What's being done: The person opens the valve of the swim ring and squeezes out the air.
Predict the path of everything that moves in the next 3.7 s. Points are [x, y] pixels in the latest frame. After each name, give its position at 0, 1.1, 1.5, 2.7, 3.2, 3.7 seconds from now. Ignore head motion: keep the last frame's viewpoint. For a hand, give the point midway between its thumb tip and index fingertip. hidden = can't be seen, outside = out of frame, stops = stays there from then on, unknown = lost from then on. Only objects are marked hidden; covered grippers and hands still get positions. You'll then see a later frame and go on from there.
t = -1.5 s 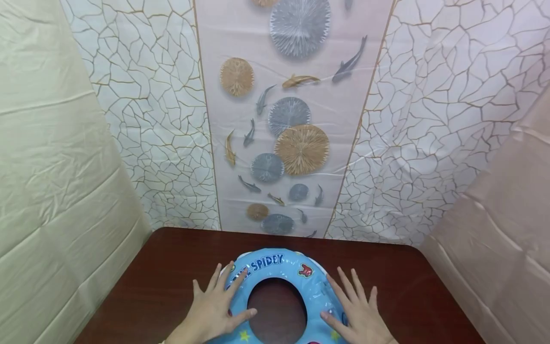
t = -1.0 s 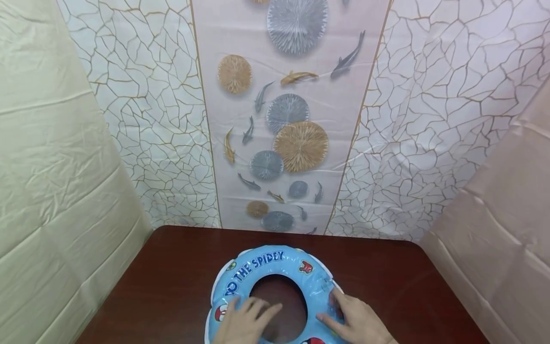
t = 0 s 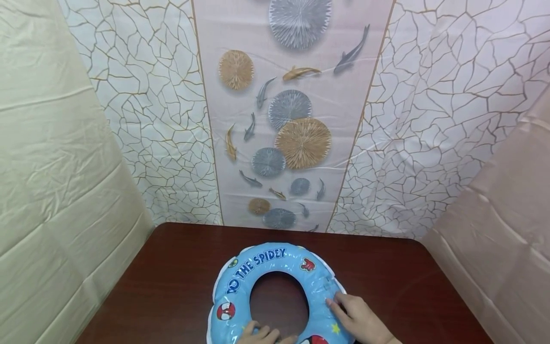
right hand: [335, 305] [334, 302] [331, 311] [328, 320] stops

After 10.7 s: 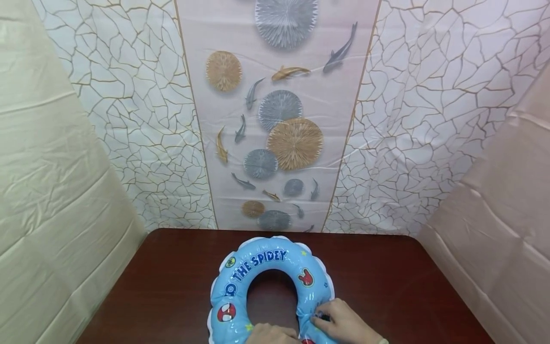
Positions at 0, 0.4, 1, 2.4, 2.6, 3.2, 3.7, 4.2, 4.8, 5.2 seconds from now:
left hand: outside outside outside [259, 314] [264, 319] stops

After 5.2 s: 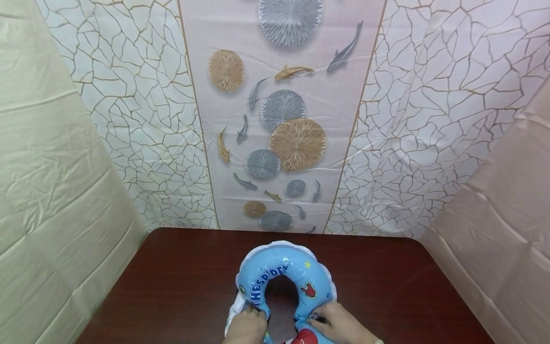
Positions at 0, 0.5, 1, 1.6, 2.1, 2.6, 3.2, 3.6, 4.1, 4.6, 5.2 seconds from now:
left hand: [266, 322] [266, 321] [265, 319] [268, 325] [271, 335] [274, 341] [275, 314] [276, 303] [275, 309] [277, 310] [279, 318]
right hand: [315, 323] [315, 323] [318, 323] [316, 322] [313, 318] [313, 317] [319, 323] [315, 319] [316, 313] [314, 304] [315, 310]

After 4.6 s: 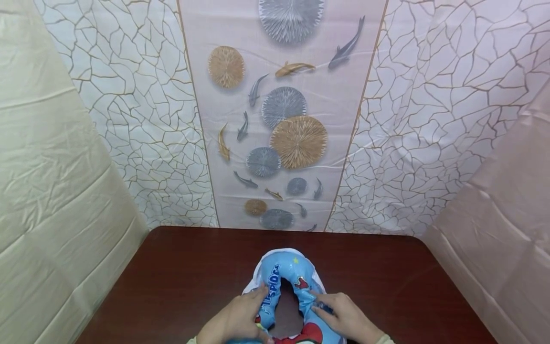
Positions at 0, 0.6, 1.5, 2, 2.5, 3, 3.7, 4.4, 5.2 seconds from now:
left hand: [278, 309] [280, 316] [280, 321] [280, 321] [280, 321] [280, 321] [275, 324] [281, 303] [291, 316]

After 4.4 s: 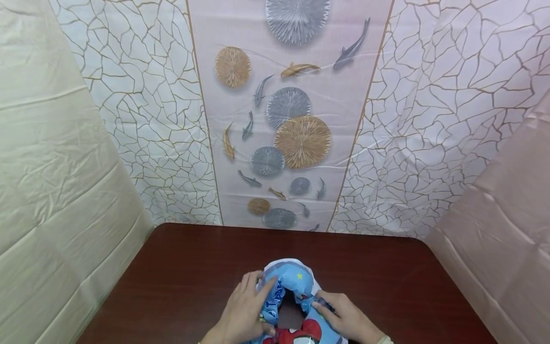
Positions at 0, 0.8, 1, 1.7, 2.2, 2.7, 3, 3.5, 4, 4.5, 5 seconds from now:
left hand: [283, 300] [293, 314] [294, 315] stops
right hand: [320, 305] [314, 307] [311, 302] [306, 301] [308, 308] stops

